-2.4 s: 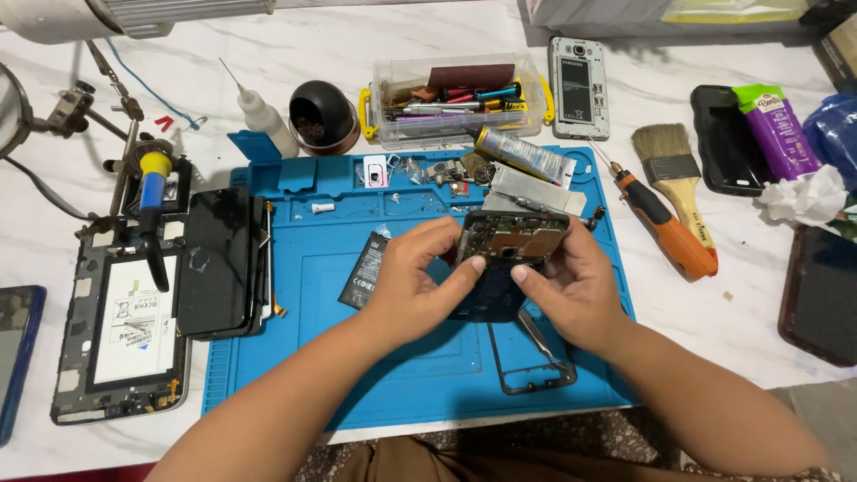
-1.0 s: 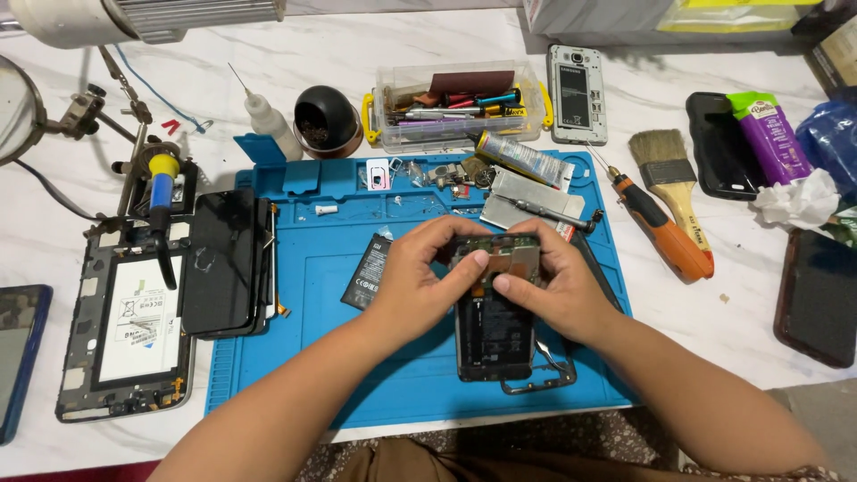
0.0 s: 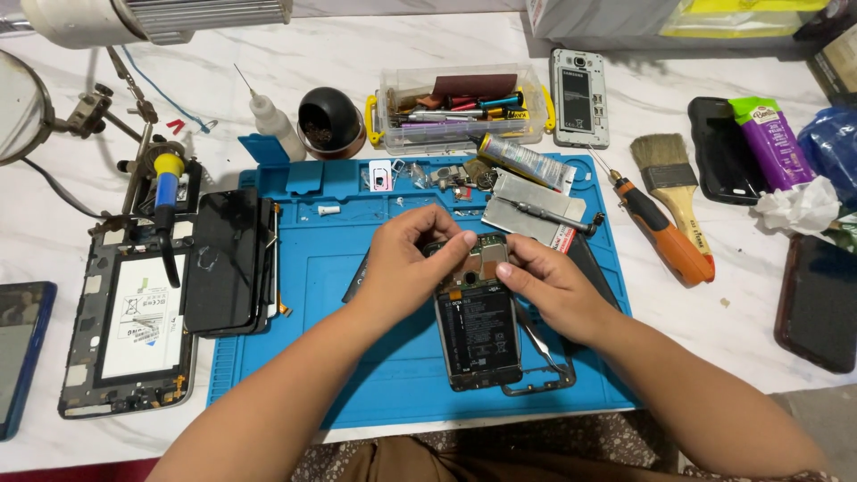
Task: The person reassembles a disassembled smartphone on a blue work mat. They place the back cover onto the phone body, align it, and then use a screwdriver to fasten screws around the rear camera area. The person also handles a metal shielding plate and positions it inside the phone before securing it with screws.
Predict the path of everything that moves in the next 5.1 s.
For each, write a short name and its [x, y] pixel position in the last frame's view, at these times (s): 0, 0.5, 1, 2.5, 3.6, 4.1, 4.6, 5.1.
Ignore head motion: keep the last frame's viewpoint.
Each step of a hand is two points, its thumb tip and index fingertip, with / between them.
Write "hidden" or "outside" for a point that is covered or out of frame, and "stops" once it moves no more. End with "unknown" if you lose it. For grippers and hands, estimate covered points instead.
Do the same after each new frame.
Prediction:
opened smartphone body: [477, 311] [489, 269] [488, 251] [392, 143] [410, 156] [412, 162] stops
black phone back frame: [541, 353] [541, 353] [541, 353] [541, 353] [496, 305] [497, 310] [503, 325] [499, 329]
curved metal tweezers: [537, 341] [537, 341] [537, 341] [460, 312] [439, 281] stops
left hand: [471, 236]/[461, 249] [479, 243]/[498, 218] [476, 247]/[482, 212] [346, 149]/[353, 129] [365, 154]/[371, 139] [379, 146]/[385, 129] [382, 148]/[391, 133] [382, 148]/[392, 134]
right hand: [501, 267]/[475, 251] [528, 226]/[509, 206] [543, 210]/[532, 192] [453, 258]/[453, 244] [476, 245]/[471, 226] [467, 239]/[467, 236] [478, 252]/[472, 229] [481, 258]/[467, 216]

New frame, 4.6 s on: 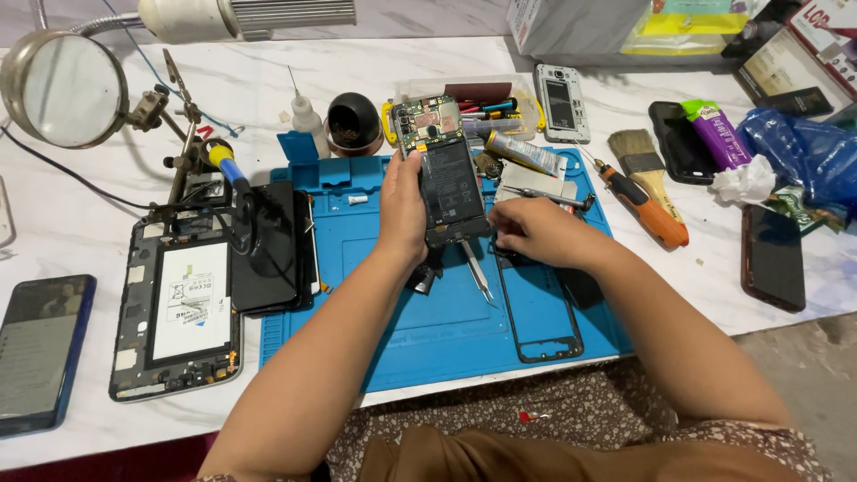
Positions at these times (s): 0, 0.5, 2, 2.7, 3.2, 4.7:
opened smartphone body: [442, 170] [441, 171] [442, 173] [443, 174] [442, 176] [481, 233]
black phone back frame: [537, 301] [538, 301] [546, 262] [561, 270] [554, 259] [532, 221]
left hand: [414, 153]/[415, 143] [415, 153]/[416, 143] [413, 157]/[419, 146] [416, 155]/[421, 146] [415, 157]/[422, 147] [486, 211]/[485, 201]
right hand: [501, 244]/[493, 224] [508, 247]/[491, 211] [514, 223]/[503, 214] [512, 216]/[508, 206] [519, 210]/[514, 203] [508, 200]/[514, 195]

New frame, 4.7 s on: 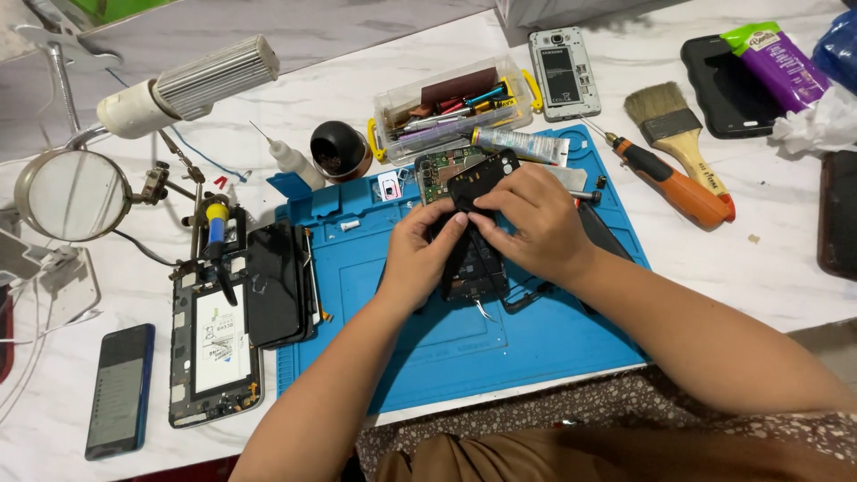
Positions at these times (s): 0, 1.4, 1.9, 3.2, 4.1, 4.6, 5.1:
opened smartphone body: [462, 241] [391, 196] [424, 207] [420, 207] [431, 192] [430, 193] [419, 183]
black phone back frame: [506, 225] [428, 177] [451, 184] [442, 173] [429, 187] [428, 190] [417, 181]
left hand: [462, 218]/[463, 207] [368, 179]/[372, 175] [411, 184]/[415, 182] [390, 189]/[353, 168] [376, 191]/[398, 175] [401, 195]/[396, 169] [388, 187]/[380, 162]
right hand: [474, 208]/[478, 203] [497, 196]/[490, 199] [536, 163]/[460, 205] [475, 240]/[470, 167] [460, 250]/[463, 176] [462, 258]/[463, 180] [472, 200]/[476, 222]

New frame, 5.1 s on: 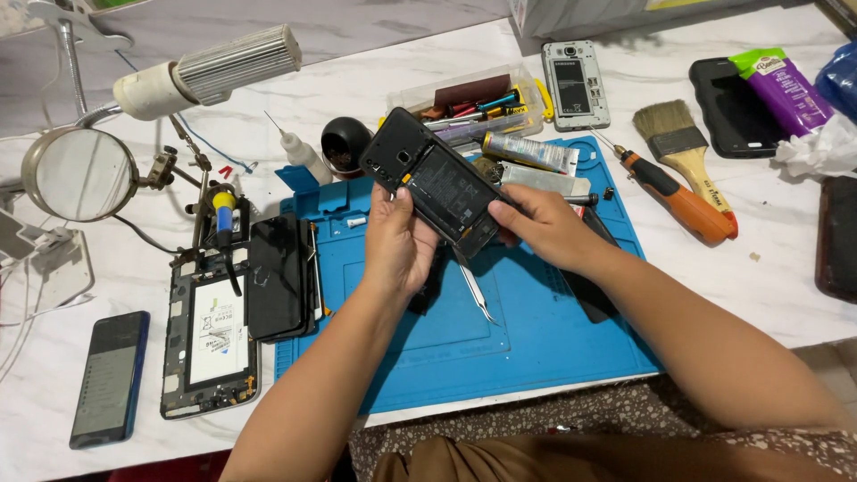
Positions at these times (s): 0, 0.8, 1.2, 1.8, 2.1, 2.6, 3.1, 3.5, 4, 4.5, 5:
opened smartphone body: [437, 185] [438, 179] [443, 181] [449, 184] [477, 211] [499, 245] [495, 264] [480, 277] [479, 292] [484, 307] [484, 314]
black phone back frame: [435, 182] [437, 176] [442, 178] [448, 181] [476, 208] [499, 242] [495, 262] [481, 274] [480, 289] [485, 304] [486, 312]
left hand: [405, 186]/[398, 162] [399, 184]/[397, 159] [405, 185]/[403, 157] [409, 185]/[410, 162] [445, 202]/[449, 173] [471, 228]/[483, 190] [469, 221]/[496, 222] [476, 228]/[492, 245] [486, 246]/[494, 269] [495, 264]/[488, 289] [494, 264]/[494, 286]
right hand: [490, 204]/[491, 227] [474, 256]/[481, 267] [468, 257]/[489, 281] [497, 210]/[502, 247] [499, 205]/[518, 251] [522, 184]/[536, 229] [533, 188]/[534, 230] [514, 209]/[511, 233] [500, 213]/[487, 232] [501, 222]/[499, 242] [501, 230]/[495, 252]

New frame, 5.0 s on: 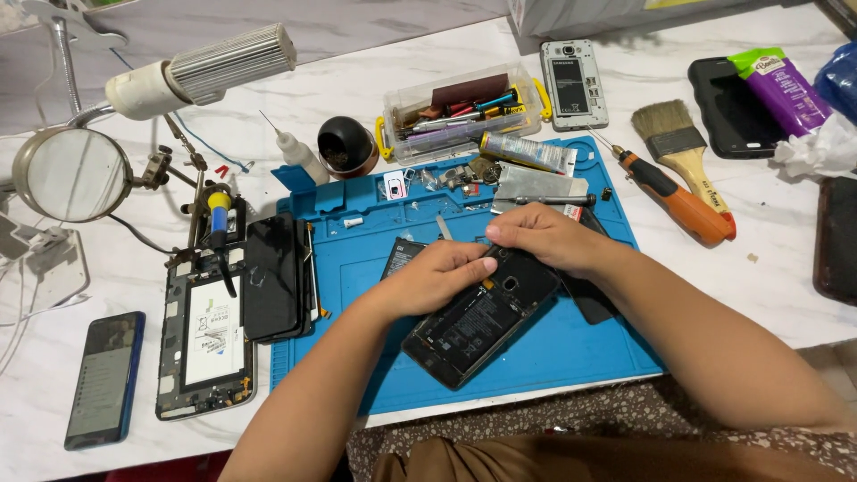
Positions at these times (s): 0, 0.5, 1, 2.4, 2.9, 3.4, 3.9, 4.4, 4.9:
opened smartphone body: [482, 315] [485, 274] [490, 281] [490, 289] [491, 283] [484, 269] [481, 264] [469, 246] [419, 228]
black phone back frame: [483, 312] [485, 271] [490, 278] [490, 286] [491, 280] [484, 266] [481, 262] [469, 244] [417, 226]
left hand: [491, 264]/[491, 286] [454, 211]/[482, 230] [450, 214]/[483, 243] [462, 218]/[489, 264] [482, 243]/[478, 275] [474, 232]/[474, 257] [472, 228]/[474, 249] [459, 204]/[466, 222] [382, 175]/[412, 196]
right hand: [499, 229]/[493, 252] [492, 236]/[469, 241] [493, 239]/[470, 257] [503, 212]/[493, 249] [488, 241]/[490, 256] [488, 235]/[469, 245] [501, 213]/[483, 245] [517, 182]/[507, 227] [511, 181]/[508, 217]

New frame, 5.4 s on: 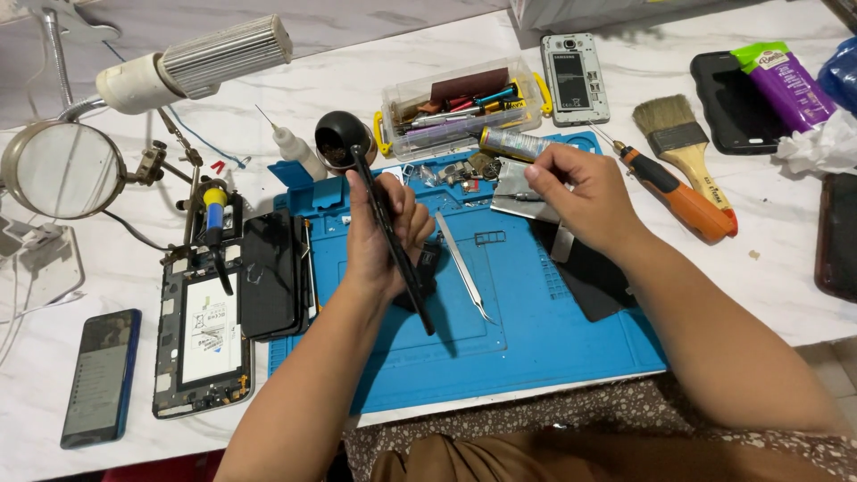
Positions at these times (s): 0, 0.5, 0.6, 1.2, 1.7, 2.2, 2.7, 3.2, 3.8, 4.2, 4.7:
opened smartphone body: [394, 241] [401, 240] [405, 239] [438, 231] [440, 225] [414, 204] [387, 246] stops
black phone back frame: [391, 238] [400, 237] [402, 236] [438, 228] [441, 223] [414, 201] hidden hidden hidden hidden hidden
gray precision screwdriver: [529, 197] [529, 197] [529, 197] [525, 176] [525, 192] [522, 215] [508, 235] [504, 231] [508, 217] [567, 152] [546, 166]
left hand: [348, 171]/[394, 212] [356, 169]/[400, 209] [359, 171]/[402, 208] [413, 176]/[429, 195] [416, 178]/[426, 187] [374, 167]/[388, 176] [392, 185]/[435, 185] [385, 187]/[406, 199] [354, 167]/[408, 186] [355, 166]/[408, 182] [355, 165]/[398, 192]
right hand: [526, 166]/[533, 186] [559, 180]/[563, 177] [572, 180]/[566, 170] [542, 190]/[542, 177] [513, 196]/[518, 187] [496, 221]/[502, 215] [484, 248]/[485, 239] [479, 238]/[479, 234] [484, 214]/[484, 221] [573, 135]/[545, 152] [531, 157]/[527, 171]

